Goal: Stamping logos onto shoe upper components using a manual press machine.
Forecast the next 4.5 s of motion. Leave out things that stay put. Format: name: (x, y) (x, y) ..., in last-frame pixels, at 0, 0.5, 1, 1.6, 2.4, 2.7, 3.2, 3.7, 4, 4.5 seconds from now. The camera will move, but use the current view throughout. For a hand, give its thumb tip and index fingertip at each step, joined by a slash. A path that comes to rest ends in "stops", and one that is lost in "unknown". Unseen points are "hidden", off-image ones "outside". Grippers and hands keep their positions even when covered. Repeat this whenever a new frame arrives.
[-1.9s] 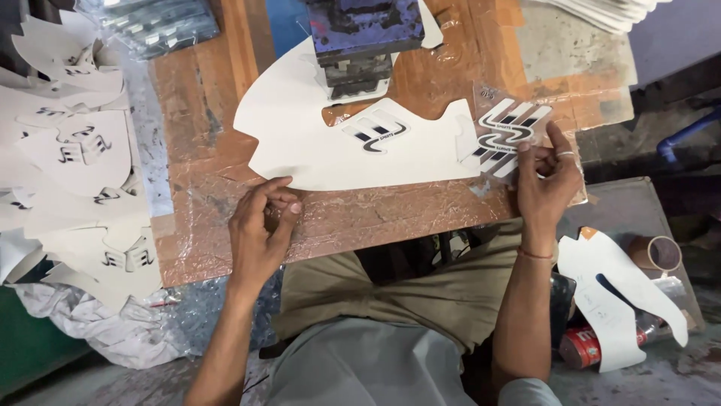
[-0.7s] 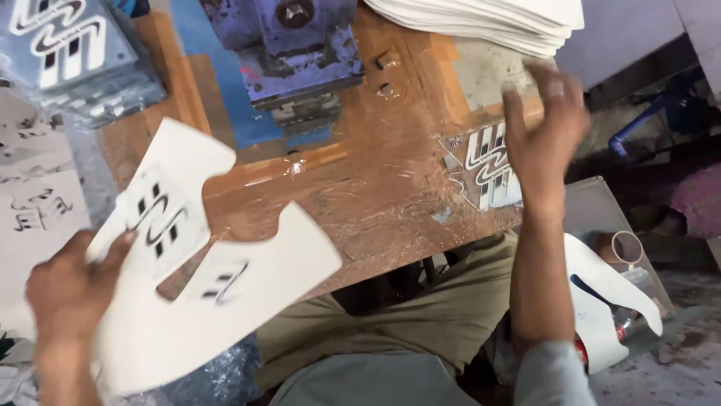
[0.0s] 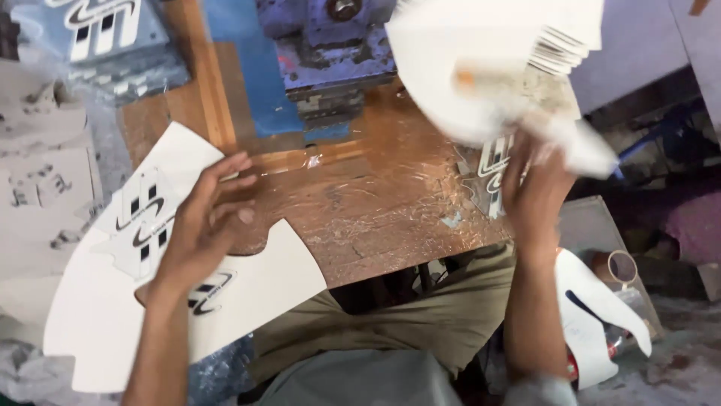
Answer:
white shoe upper with logo: (130, 310) (130, 310) (130, 310) (130, 310) (130, 310) (130, 310) (130, 310) (130, 310) (146, 329) (245, 337)
white shoe upper with logo: (479, 90) (331, 230) (317, 190) (330, 190) (316, 188) (316, 192) (312, 194) (317, 181) (303, 183) (307, 185)
clear logo transfer film: (146, 223) (146, 223) (146, 223) (146, 223) (146, 223) (146, 223) (146, 223) (146, 223) (134, 239) (234, 268)
clear logo transfer film: (492, 175) (492, 175) (492, 175) (556, 197) (338, 120) (329, 128) stops
left hand: (256, 207)/(242, 153) (342, 210)/(301, 142) (313, 143)/(265, 83) (324, 178)/(310, 134) (327, 179)/(297, 131) (328, 180)/(304, 133) (327, 180)/(303, 134) (298, 182)/(275, 131) (121, 219)/(86, 195) (211, 257)/(180, 243)
right hand: (519, 143)/(525, 127) (417, 223)/(423, 197) (374, 131)/(395, 89) (576, 204)/(575, 207) (369, 116)/(372, 112) (373, 119)/(373, 105) (371, 116)/(372, 101) (380, 134)/(383, 122) (419, 187)/(422, 180) (359, 276)/(368, 267)

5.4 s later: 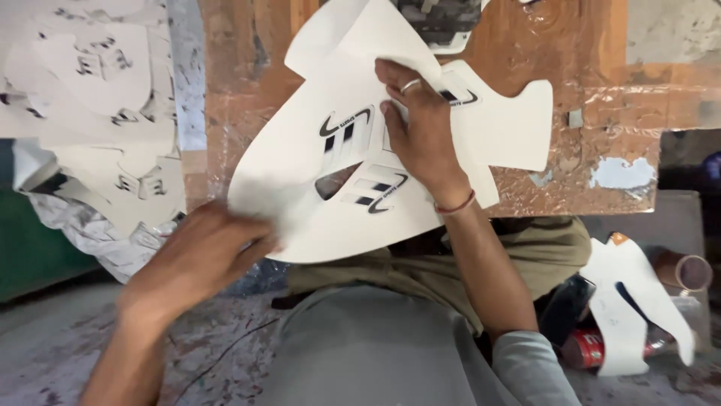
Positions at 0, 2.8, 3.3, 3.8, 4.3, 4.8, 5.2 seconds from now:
white shoe upper with logo: (490, 118) (281, 167) (280, 166) (255, 171) (228, 181) (197, 193) (197, 193)
white shoe upper with logo: hidden hidden hidden outside outside (498, 133) (389, 158)
clear logo transfer film: (270, 205) (605, 114) stops
clear logo transfer film: (445, 39) (284, 67) (283, 66) (256, 73) (221, 116) (214, 104) (214, 104)
left hand: (278, 251)/(273, 244) (255, 59)/(226, 56) (254, 63)/(225, 65) (222, 77)/(201, 66) (182, 120)/(129, 89) (294, 83)/(306, 24) (399, 154)/(367, 55)

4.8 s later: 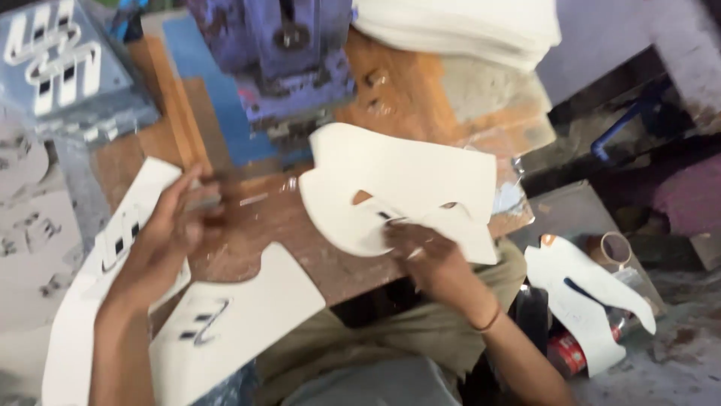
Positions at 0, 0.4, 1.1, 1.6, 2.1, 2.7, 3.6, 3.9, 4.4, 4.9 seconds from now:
white shoe upper with logo: (163, 333) (163, 333) (163, 333) (163, 333) (163, 333) (163, 333) (163, 333) (163, 333) (163, 333) (148, 338)
white shoe upper with logo: (389, 197) (313, 247) (303, 219) (302, 214) (290, 186) (289, 203) (289, 215) (287, 213) (297, 215) (272, 196)
clear logo transfer film: (507, 175) (507, 175) (507, 175) (504, 198) (234, 261) (295, 155) (291, 155) (294, 151) (305, 148) (290, 161)
left hand: (196, 224)/(200, 170) (318, 241)/(262, 174) (294, 172)/(238, 133) (305, 212)/(279, 162) (305, 211)/(281, 161) (307, 209)/(281, 162) (305, 202)/(271, 157) (305, 202)/(272, 156) (304, 200)/(274, 155) (132, 221)/(53, 194)
right hand: (400, 255)/(393, 241) (395, 222)/(401, 189) (351, 141)/(361, 109) (538, 229)/(535, 219) (323, 224)/(310, 208) (351, 114)/(345, 106) (348, 129)/(341, 116) (349, 129)/(340, 117) (348, 129)/(340, 118) (383, 179)/(383, 168)

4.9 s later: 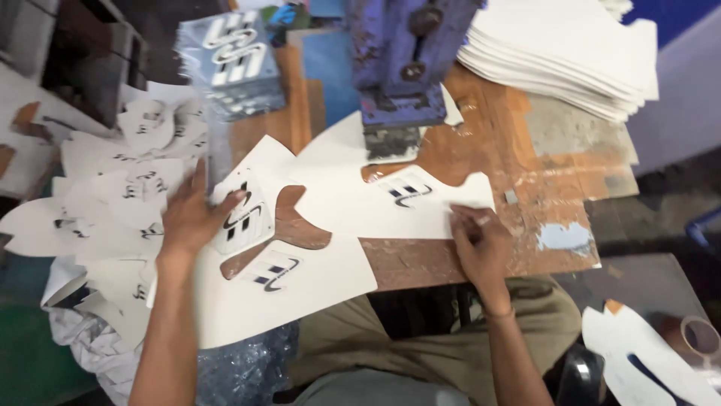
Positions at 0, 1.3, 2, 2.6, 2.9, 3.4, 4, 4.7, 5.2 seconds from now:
white shoe upper with logo: (225, 291) (312, 300) (305, 302) (300, 305) (304, 295) (271, 305) (16, 225) hidden hidden
white shoe upper with logo: (360, 203) (388, 230) (388, 230) (388, 230) (388, 230) (388, 230) (388, 230) (255, 290) (245, 288)
white shoe upper with logo: hidden hidden hidden hidden hidden hidden hidden (577, 89) (558, 85)
clear logo transfer film: (392, 152) (392, 152) (392, 152) (392, 152) (392, 152) (392, 152) (392, 152) (264, 219) (246, 225)
clear logo transfer film: (242, 214) (318, 222) (317, 236) (298, 302) (288, 398) (515, 228) (512, 221) (552, 246) (552, 246)
left hand: (240, 196)/(199, 160) (258, 320)/(262, 309) (322, 207)/(324, 205) (288, 349)/(286, 350) (294, 392)/(297, 391) (251, 286)/(203, 236) (256, 192)/(253, 179) (232, 216)/(216, 219) (294, 249)/(281, 211)
right hand: (455, 217)/(457, 208) (351, 207)/(349, 191) (342, 217)/(343, 200) (332, 222)/(324, 198) (328, 227)/(325, 198) (540, 234)/(540, 230) (504, 230)/(515, 226) (561, 166)/(580, 151) (593, 73)/(595, 72)

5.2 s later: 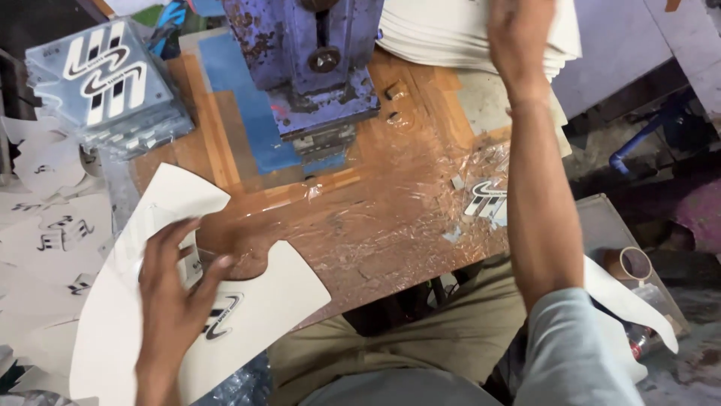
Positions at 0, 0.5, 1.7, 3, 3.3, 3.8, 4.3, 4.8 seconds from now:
white shoe upper with logo: (169, 327) (134, 333) stops
white shoe upper with logo: (467, 17) (347, 246) hidden (315, 217) (313, 217) (313, 195) (310, 204) (309, 208)
clear logo transfer film: (488, 197) (488, 197) (488, 197) (488, 197) (508, 192) (334, 208) (319, 159) (332, 139)
left hand: (223, 262)/(193, 224) (303, 211)/(300, 177) (269, 244)/(252, 192) (314, 161)/(274, 115) (323, 201)/(299, 159) (322, 201)/(295, 151) (324, 202)/(297, 163) (325, 203)/(287, 153)
right hand: outside (374, 307)/(358, 296) unknown

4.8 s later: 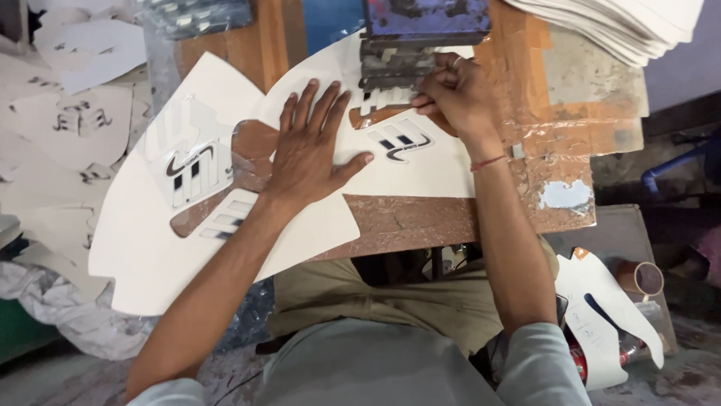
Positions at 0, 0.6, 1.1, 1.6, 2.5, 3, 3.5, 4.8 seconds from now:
white shoe upper with logo: (163, 242) (163, 242) (163, 242) (163, 242) (186, 259) (305, 236) (297, 235) hidden
white shoe upper with logo: (355, 158) (358, 162) (356, 165) (359, 155) (350, 142) (446, 154) stops
clear logo transfer film: (191, 156) (191, 156) (191, 156) (191, 156) (176, 168) (324, 150) (533, 219) hidden
left hand: (371, 157)/(342, 96) (370, 150)/(349, 85) (370, 146)/(353, 93) (371, 143)/(351, 90) (175, 151)/(144, 158) (314, 139)/(305, 101) (313, 146)/(313, 118) unknown
right hand: (424, 79)/(426, 64) (425, 90)/(424, 75) (426, 83)/(424, 66) (424, 77)/(423, 61) (463, 163)/(466, 154) (331, 136)/(329, 125) (525, 228)/(524, 219) (448, 170)/(450, 164)

